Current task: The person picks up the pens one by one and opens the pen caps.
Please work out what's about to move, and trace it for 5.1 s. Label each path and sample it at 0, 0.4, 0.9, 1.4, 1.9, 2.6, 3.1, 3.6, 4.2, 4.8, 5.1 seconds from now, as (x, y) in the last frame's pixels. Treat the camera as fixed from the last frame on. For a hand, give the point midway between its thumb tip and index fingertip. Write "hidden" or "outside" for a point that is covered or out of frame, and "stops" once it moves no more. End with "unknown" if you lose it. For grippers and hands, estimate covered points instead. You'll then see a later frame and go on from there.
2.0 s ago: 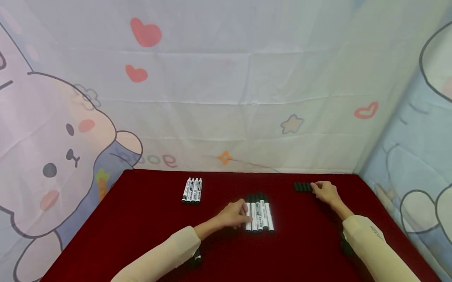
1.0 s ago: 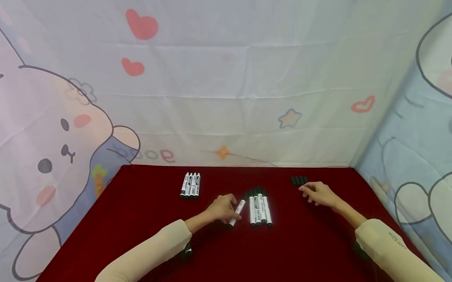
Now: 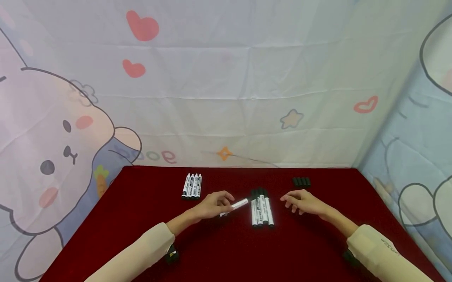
white marker pen: (234, 207) (242, 211) (244, 213) (244, 215) (244, 214) (244, 213) (243, 212) (230, 204) (234, 207) (222, 208) (217, 206)
black pen cap: (251, 198) (261, 211) (263, 214) (262, 215) (261, 214) hidden hidden (290, 189) (276, 205) (274, 210) (273, 210)
left hand: (231, 201) (235, 203) (238, 205) (241, 209) (246, 210) (245, 210) (243, 209) (228, 201) (231, 205) (223, 205) (219, 203)
right hand: (278, 195) (269, 199) (260, 207) (257, 213) (255, 213) (256, 214) (255, 211) (282, 192) (269, 202) (269, 208) (269, 208)

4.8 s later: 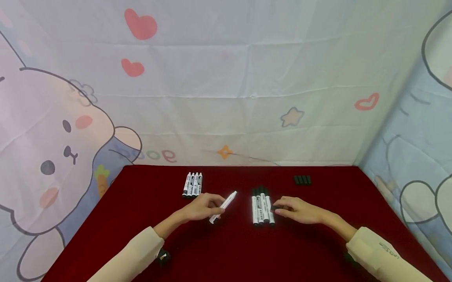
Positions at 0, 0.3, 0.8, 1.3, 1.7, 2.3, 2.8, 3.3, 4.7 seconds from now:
white marker pen: (223, 207) (218, 205) (211, 201) (203, 196) (197, 194) (188, 191) (181, 188) (179, 186) (182, 185)
black pen cap: (275, 208) (274, 209) (275, 211) (274, 213) (274, 214) (275, 215) (276, 215) stops
left hand: (224, 204) (220, 202) (213, 198) (206, 191) (200, 189) (192, 184) (185, 182) stops
right hand: (270, 207) (270, 207) (271, 209) (271, 213) (271, 213) (271, 214) stops

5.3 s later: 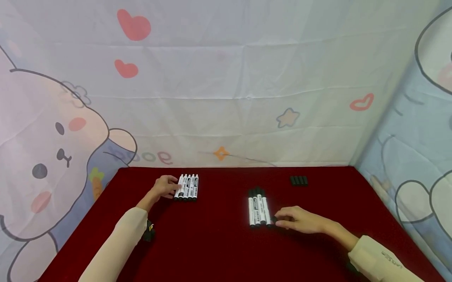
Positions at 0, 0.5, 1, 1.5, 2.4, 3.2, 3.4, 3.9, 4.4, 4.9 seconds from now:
black pen cap: (274, 219) (275, 218) (280, 215) (287, 210) (299, 199) (305, 191) (306, 189) (310, 183) (310, 178) (308, 180)
left hand: (181, 181) (180, 179) (188, 184) (200, 191) (219, 200) (238, 206) (244, 206) (249, 204) stops
right hand: (271, 218) (271, 217) (276, 212) (282, 208) (292, 197) (298, 189) (299, 187) (303, 180) (304, 175) (303, 176)

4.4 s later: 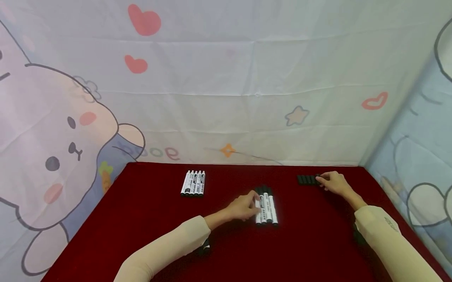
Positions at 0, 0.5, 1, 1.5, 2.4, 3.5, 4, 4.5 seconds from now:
white marker pen: (258, 210) (258, 210) (257, 210) (254, 211) (246, 213) (239, 209) (245, 210) (247, 214)
black pen cap: (256, 190) (256, 190) (257, 191) (256, 192) (254, 196) (258, 209) (264, 210) (265, 215)
left hand: (256, 202) (256, 201) (255, 201) (253, 201) (246, 206) (236, 203) (242, 203) (245, 207)
right hand: (311, 175) (310, 175) (311, 175) (310, 176) (307, 178) (291, 187) (272, 196) (261, 211)

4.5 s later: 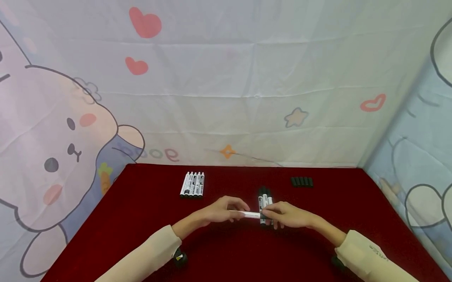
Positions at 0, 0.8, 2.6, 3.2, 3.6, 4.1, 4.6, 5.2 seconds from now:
white marker pen: (246, 215) (248, 221) (227, 209) (233, 211) (221, 211) (212, 208) (202, 202) (191, 193)
black pen cap: (264, 216) hidden hidden (274, 217) (277, 221) stops
left hand: (244, 208) (249, 217) (229, 207) (231, 208) (223, 205) (215, 201) (206, 194) (196, 186)
right hand: (260, 212) (259, 221) unknown

